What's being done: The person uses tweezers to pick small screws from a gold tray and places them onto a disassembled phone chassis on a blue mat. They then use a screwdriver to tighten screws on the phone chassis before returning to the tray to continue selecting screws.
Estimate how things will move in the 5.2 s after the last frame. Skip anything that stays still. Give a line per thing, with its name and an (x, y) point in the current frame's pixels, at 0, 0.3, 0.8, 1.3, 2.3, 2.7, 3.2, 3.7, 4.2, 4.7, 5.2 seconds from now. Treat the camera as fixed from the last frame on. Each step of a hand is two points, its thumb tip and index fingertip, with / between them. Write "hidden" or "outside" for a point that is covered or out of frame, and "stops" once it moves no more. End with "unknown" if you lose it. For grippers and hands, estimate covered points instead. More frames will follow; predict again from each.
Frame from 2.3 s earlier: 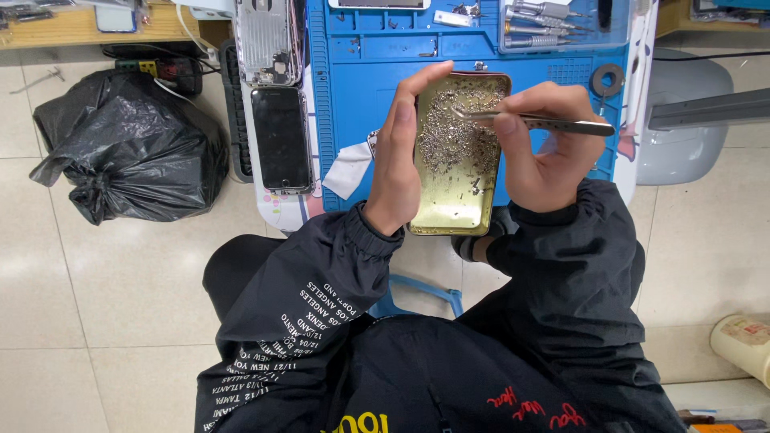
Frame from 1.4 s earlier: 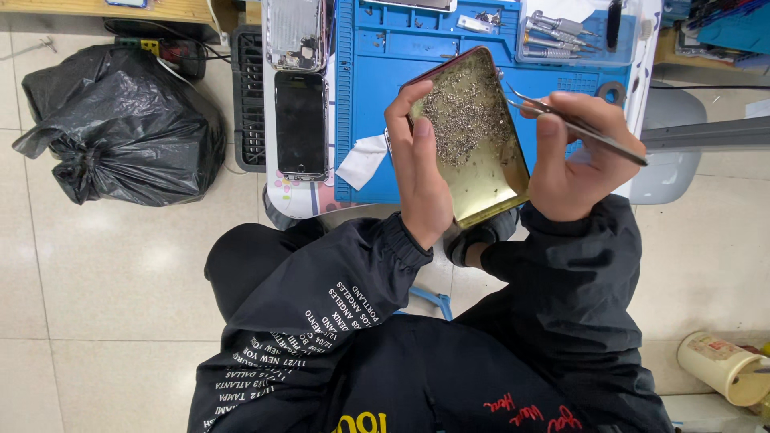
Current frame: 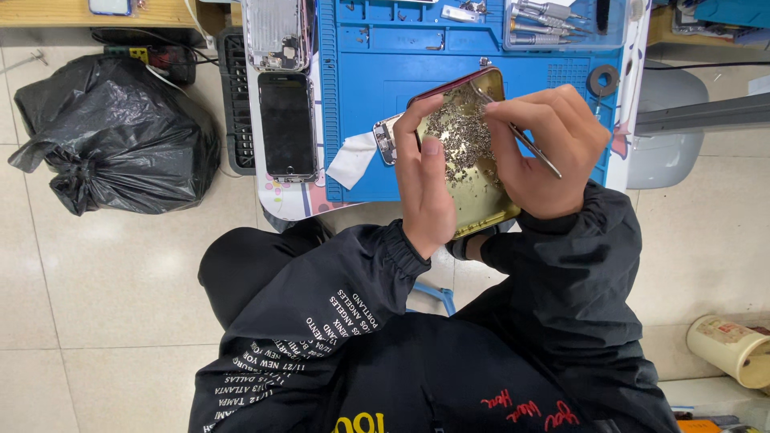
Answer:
gold metal tray of screws: (467, 154) (457, 138) (450, 137) (455, 132) (451, 138) stops
curved metal tweezers: (517, 130) (538, 141) (561, 118) (575, 120) (545, 120) (537, 128) (537, 121) (535, 127) (529, 135) (524, 129) (525, 128)
left hand: (429, 148)/(436, 104) (418, 118)/(427, 76) (440, 112)/(429, 76) (454, 114)/(435, 87) (418, 122)/(431, 92) (422, 127)/(435, 95) (422, 118)/(433, 89) (426, 128)/(438, 101) stops
right hand: (489, 105)/(483, 113) (509, 119)/(511, 121) (604, 123)/(549, 101) (553, 109)/(552, 92) (499, 128)/(511, 110) (498, 129)/(512, 121) (497, 118)/(509, 115) (503, 132)/(511, 123) (486, 137)/(494, 130) (491, 132)/(497, 123) (492, 134)/(497, 123)

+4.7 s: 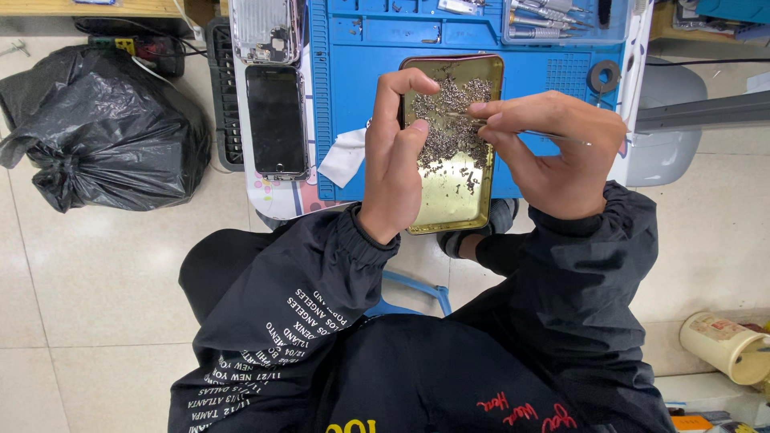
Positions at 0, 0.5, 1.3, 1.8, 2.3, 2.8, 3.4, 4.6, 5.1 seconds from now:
curved metal tweezers: (523, 129) (525, 129) (527, 134) (529, 133) (536, 138) (539, 131) (529, 134) (556, 91) (555, 91)
left hand: (421, 123)/(434, 95) (420, 121)/(434, 94) (421, 125)/(433, 97) (420, 125)/(434, 97) (419, 122)/(435, 97) (419, 119)/(435, 94) (420, 123)/(434, 96) (478, 127)/(480, 110) (477, 127)/(477, 117)
right hand: (489, 132)/(495, 123) (489, 134)/(495, 122) (487, 139)/(497, 128) (489, 136)/(498, 127) (492, 135)/(500, 132) (500, 137)/(509, 120) (492, 136)/(498, 127) (537, 91)/(543, 82) (532, 91)/(535, 82)

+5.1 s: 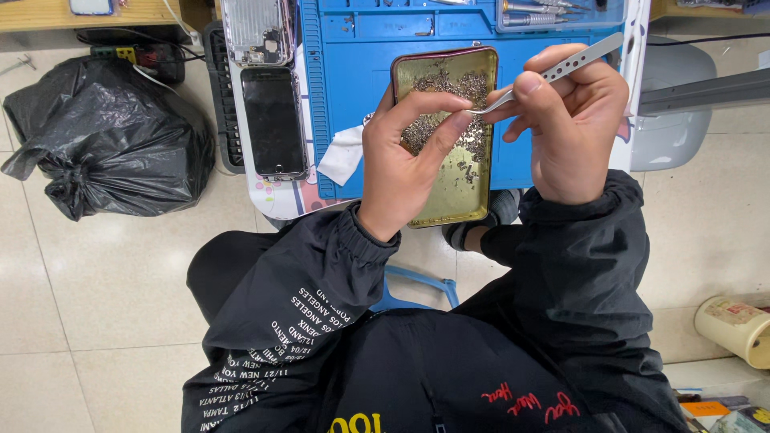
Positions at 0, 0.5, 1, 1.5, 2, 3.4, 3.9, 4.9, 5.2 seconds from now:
gold metal tray of screws: (445, 137) (449, 137) (448, 137) (452, 143) (453, 146) (264, 116) (270, 107) stops
curved metal tweezers: hidden hidden hidden hidden hidden hidden outside (701, 88) (763, 12)
left hand: (469, 117)/(469, 108) (463, 116)/(466, 109) (468, 115)/(469, 111) (471, 121)/(473, 113) (471, 121)/(474, 114) (226, 74)/(200, 41) (216, 65)/(203, 40) (485, 134)/(485, 119) (490, 119)/(497, 111)
right hand: (523, 79)/(527, 69) (550, 88)/(565, 79) (536, 94)/(547, 82) (527, 76)/(532, 82) (528, 72)/(528, 76) (540, 140)/(549, 115) (535, 111)/(548, 91) (530, 107)/(526, 100) (535, 92)/(527, 82)

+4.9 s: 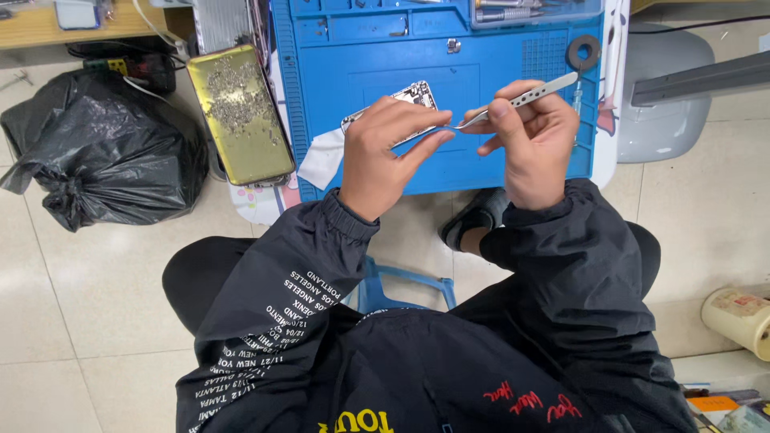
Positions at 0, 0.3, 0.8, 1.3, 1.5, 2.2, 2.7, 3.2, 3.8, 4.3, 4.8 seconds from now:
curved metal tweezers: (516, 102) (531, 70) (529, 111) (489, 124) (474, 105) stops
blue precision screwdriver: (577, 101) (577, 101) (577, 101) (577, 101) (577, 101) (577, 107) (525, 122) (490, 126) (478, 159) stops
left hand: (453, 134)/(451, 119) (455, 120)/(462, 112) (422, 110)/(425, 102) (410, 128)/(410, 121) (408, 130)/(405, 124) (416, 138)/(405, 149) (426, 138)/(410, 153) (422, 143)/(408, 156) (425, 156)/(420, 159) (425, 157)/(420, 158) (426, 159)/(419, 148)
right hand: (496, 106)/(495, 98) (500, 90)/(496, 80) (511, 100)/(518, 91) (497, 114)/(494, 97) (514, 113)/(507, 102) (580, 103)/(586, 106) (509, 113)/(518, 101) (475, 116)/(481, 115) (465, 152)/(472, 135) (460, 159)/(468, 140) (464, 154)/(470, 137)

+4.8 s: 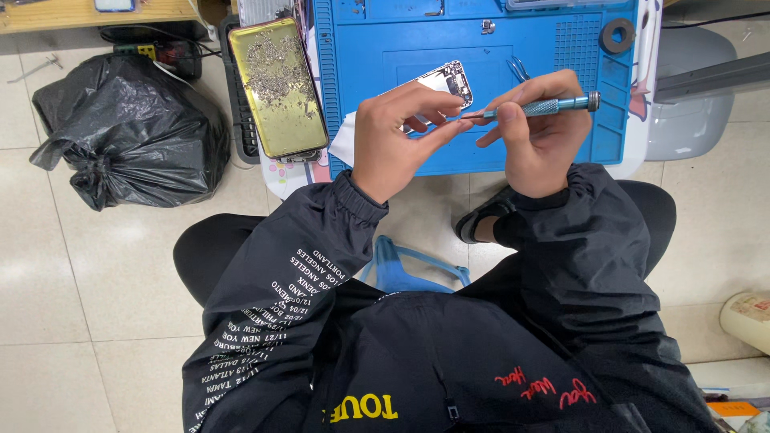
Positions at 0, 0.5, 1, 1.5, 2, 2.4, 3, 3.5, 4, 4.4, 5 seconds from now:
blue precision screwdriver: (535, 109) (549, 101) (543, 104) (542, 105) (535, 108) (540, 107) (538, 110) (535, 112) (533, 89) (505, 44) (494, 39)
left hand: (469, 123)/(463, 110) (467, 116)/(474, 114) (466, 116)/(464, 121) (467, 119)/(468, 122) (467, 120)/(462, 125) (471, 121)/(470, 120) (471, 122)/(467, 124) (470, 119)/(462, 120) (460, 126)/(446, 98) (461, 123)/(452, 77) (454, 113)/(458, 72)
right hand: (512, 114)/(516, 99) (511, 114)/(515, 96) (511, 118)/(516, 98) (514, 116)/(516, 98) (508, 116)/(516, 100) (508, 114)/(514, 100) (505, 114)/(514, 101) (500, 118)/(507, 98) (516, 94)/(519, 79) (488, 55)/(489, 45) (478, 61)/(475, 60)

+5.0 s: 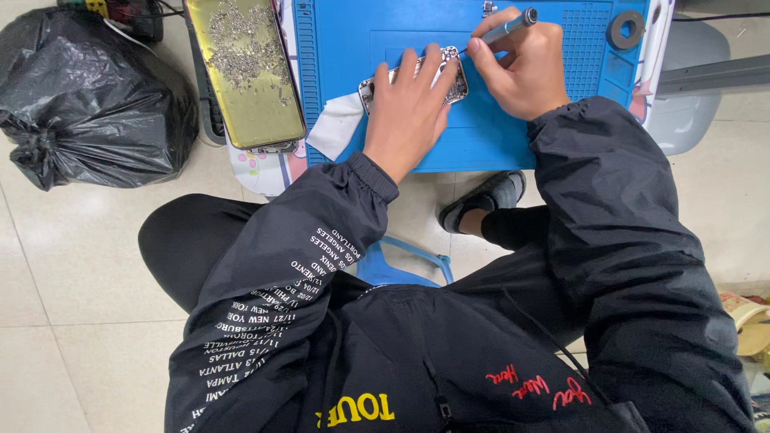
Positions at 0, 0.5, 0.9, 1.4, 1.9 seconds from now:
blue precision screwdriver: (499, 32) (495, 30) (494, 32) (488, 38) (476, 35)
right hand: (474, 48)/(471, 46) (471, 46)/(468, 45) (466, 45)/(466, 44) (462, 50)/(466, 41) (454, 46)/(460, 40)

